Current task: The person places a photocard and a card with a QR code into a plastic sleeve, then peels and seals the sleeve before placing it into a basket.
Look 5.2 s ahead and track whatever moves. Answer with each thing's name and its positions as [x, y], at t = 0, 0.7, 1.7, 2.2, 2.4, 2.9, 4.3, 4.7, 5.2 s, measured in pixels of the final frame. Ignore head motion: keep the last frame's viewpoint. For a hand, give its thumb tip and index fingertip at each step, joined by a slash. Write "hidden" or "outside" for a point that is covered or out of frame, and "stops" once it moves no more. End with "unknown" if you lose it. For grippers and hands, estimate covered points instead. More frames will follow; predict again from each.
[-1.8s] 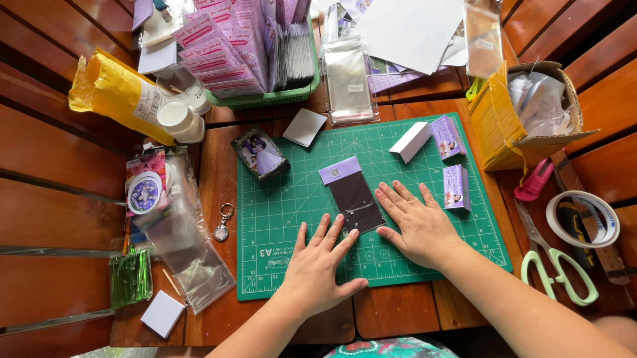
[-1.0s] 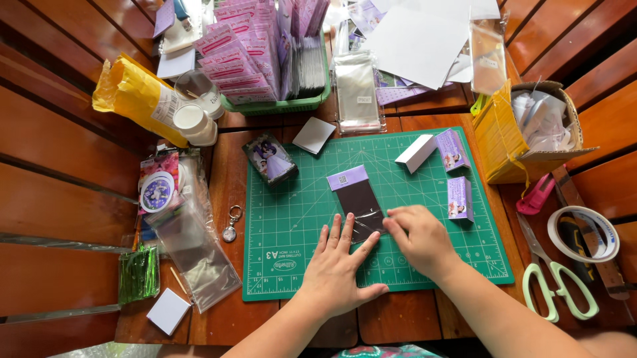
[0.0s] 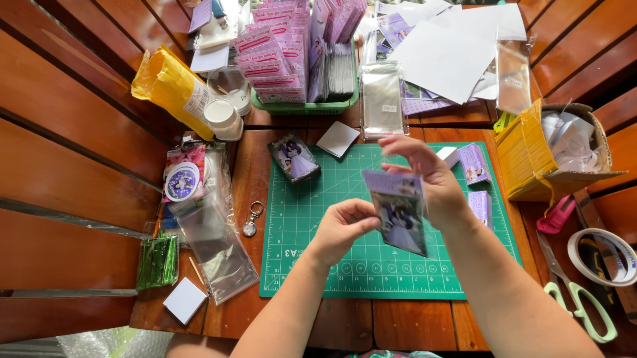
sleeved photocard with purple header: [397, 211] [380, 179] [359, 87] hidden hidden hidden hidden hidden hidden
clear plastic sleeve: hidden hidden hidden hidden hidden hidden [208, 250] [345, 250] [376, 226]
left hand: [385, 221]/[383, 209] [360, 199]/[363, 196] [358, 195]/[352, 207] [360, 197]/[353, 207] [360, 196]/[353, 206] [359, 196]/[352, 207] [360, 205]/[355, 211] [328, 194]/[358, 207] [351, 219]/[346, 202]
right hand: [392, 179]/[387, 151] [386, 194]/[400, 163] [370, 91]/[369, 73] [322, 63]/[313, 58] [320, 61]/[312, 57] [296, 58]/[309, 44] [227, 261]/[232, 264] [370, 245]/[366, 244] [412, 225]/[408, 208]

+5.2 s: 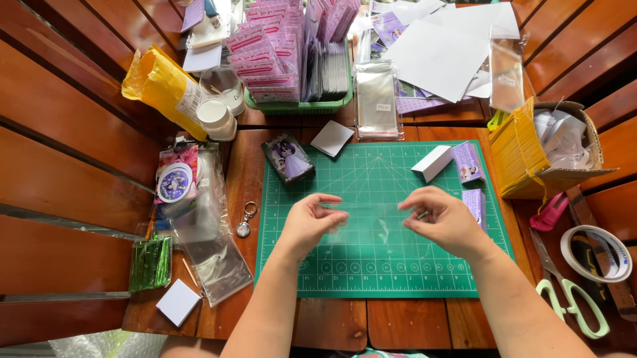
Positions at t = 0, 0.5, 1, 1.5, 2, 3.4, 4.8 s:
clear plastic sleeve: [370, 224] [382, 217] [376, 207] [376, 197] [381, 194] [380, 193] [364, 195]
left hand: [345, 217]/[340, 200] [339, 203]/[332, 204] [321, 193]/[309, 178] [400, 220]/[398, 199] [399, 210]/[399, 192] [391, 202]/[392, 186] [385, 199]/[390, 185]
right hand: [407, 222]/[402, 205] [408, 207]/[412, 186] [406, 195]/[409, 177] [418, 207]/[418, 192] [412, 212]/[411, 206] [413, 214]/[413, 204] [468, 227]/[473, 183]

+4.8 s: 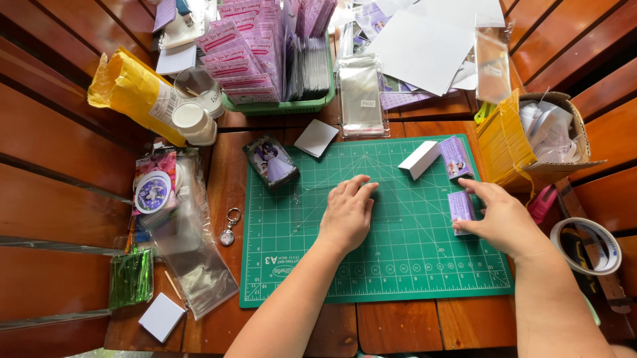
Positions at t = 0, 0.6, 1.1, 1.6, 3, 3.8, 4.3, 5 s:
purple QR code label: [461, 212] [461, 227] [380, 210] [380, 213] [389, 217] stops
left hand: [371, 201]/[376, 186] [368, 197]/[374, 193] [373, 200]/[365, 201] [362, 194]/[365, 195] stops
right hand: [455, 226]/[459, 180] [432, 217]/[442, 212] [361, 192]/[363, 186] [364, 193]/[365, 192] [370, 198]/[372, 196] stops

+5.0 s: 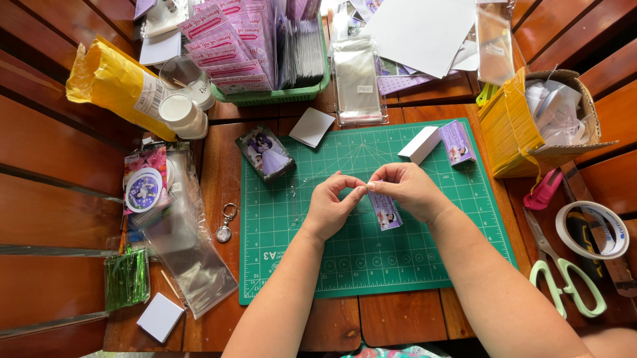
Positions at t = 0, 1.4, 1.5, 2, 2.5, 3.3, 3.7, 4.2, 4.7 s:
purple QR code label: [384, 208] [375, 189] [374, 189] [375, 189] [369, 190] [358, 191] [370, 187] [423, 168] [423, 177]
left hand: [366, 187]/[367, 186] [359, 186]/[362, 187] [358, 185]/[361, 186] [353, 181]/[356, 180] [364, 186]/[359, 187] [344, 173]/[354, 178] [359, 183]/[353, 185] [373, 202]/[374, 181] [377, 205]/[376, 186]
right hand: [365, 190]/[366, 187] [362, 184]/[376, 177] [360, 186]/[369, 183] [376, 174]/[376, 177] [373, 169]/[373, 173] [362, 193]/[366, 190] [359, 198]/[366, 158] [420, 164]/[446, 129] [416, 177]/[416, 160]

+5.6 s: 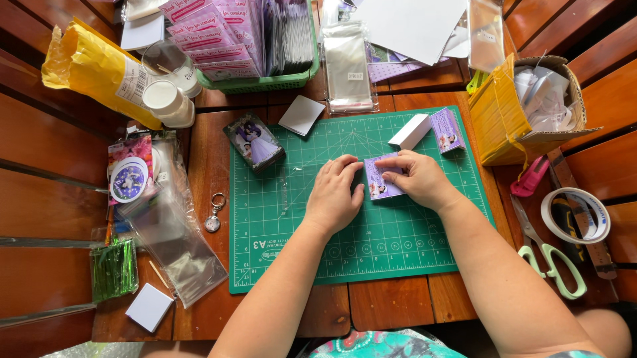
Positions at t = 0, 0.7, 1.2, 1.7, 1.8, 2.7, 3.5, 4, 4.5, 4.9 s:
clear plastic sleeve: [333, 186] [333, 186] [333, 186] [333, 186] [333, 186] [330, 183] [338, 189] [311, 187] stops
purple QR code label: [386, 176] [386, 176] [385, 176] [385, 176] [385, 176] [385, 176] [377, 176] [363, 173] stops
white backing paper: hidden hidden hidden hidden hidden hidden hidden hidden [367, 163] [384, 152]
left hand: [363, 189]/[362, 166] [361, 189]/[358, 166] [360, 188]/[358, 167] [363, 183]/[360, 165] [364, 183]/[362, 165] [373, 200]/[365, 161] [299, 199]/[305, 172] [350, 177]/[352, 171] [358, 185]/[353, 170] [358, 185]/[353, 171]
right hand: [382, 177]/[376, 163] [382, 175]/[376, 162] [382, 176]/[375, 162] [382, 174]/[375, 162] [381, 174]/[375, 162] [405, 174]/[389, 168] [386, 176]/[388, 150] [376, 175]/[375, 160] [364, 172]/[368, 150] [405, 160]/[390, 157]

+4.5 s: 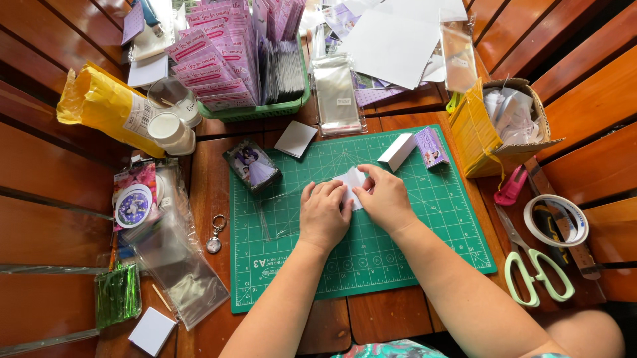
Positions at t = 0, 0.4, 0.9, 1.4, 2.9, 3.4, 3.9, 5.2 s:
white backing paper: [357, 180] [372, 170] [396, 144] [397, 150] stops
left hand: [351, 201]/[346, 188] [350, 202]/[345, 189] [350, 202]/[344, 189] [350, 193]/[347, 180] [354, 207]/[350, 206] [349, 207]/[340, 190] [331, 199]/[329, 196] [347, 209]/[338, 185]
right hand: [355, 189]/[358, 168] [392, 176]/[378, 174] [406, 146]/[409, 137] [375, 184]/[374, 176] [366, 187]/[368, 176] [352, 197]/[347, 189] [350, 200]/[344, 192] [351, 201]/[349, 187]

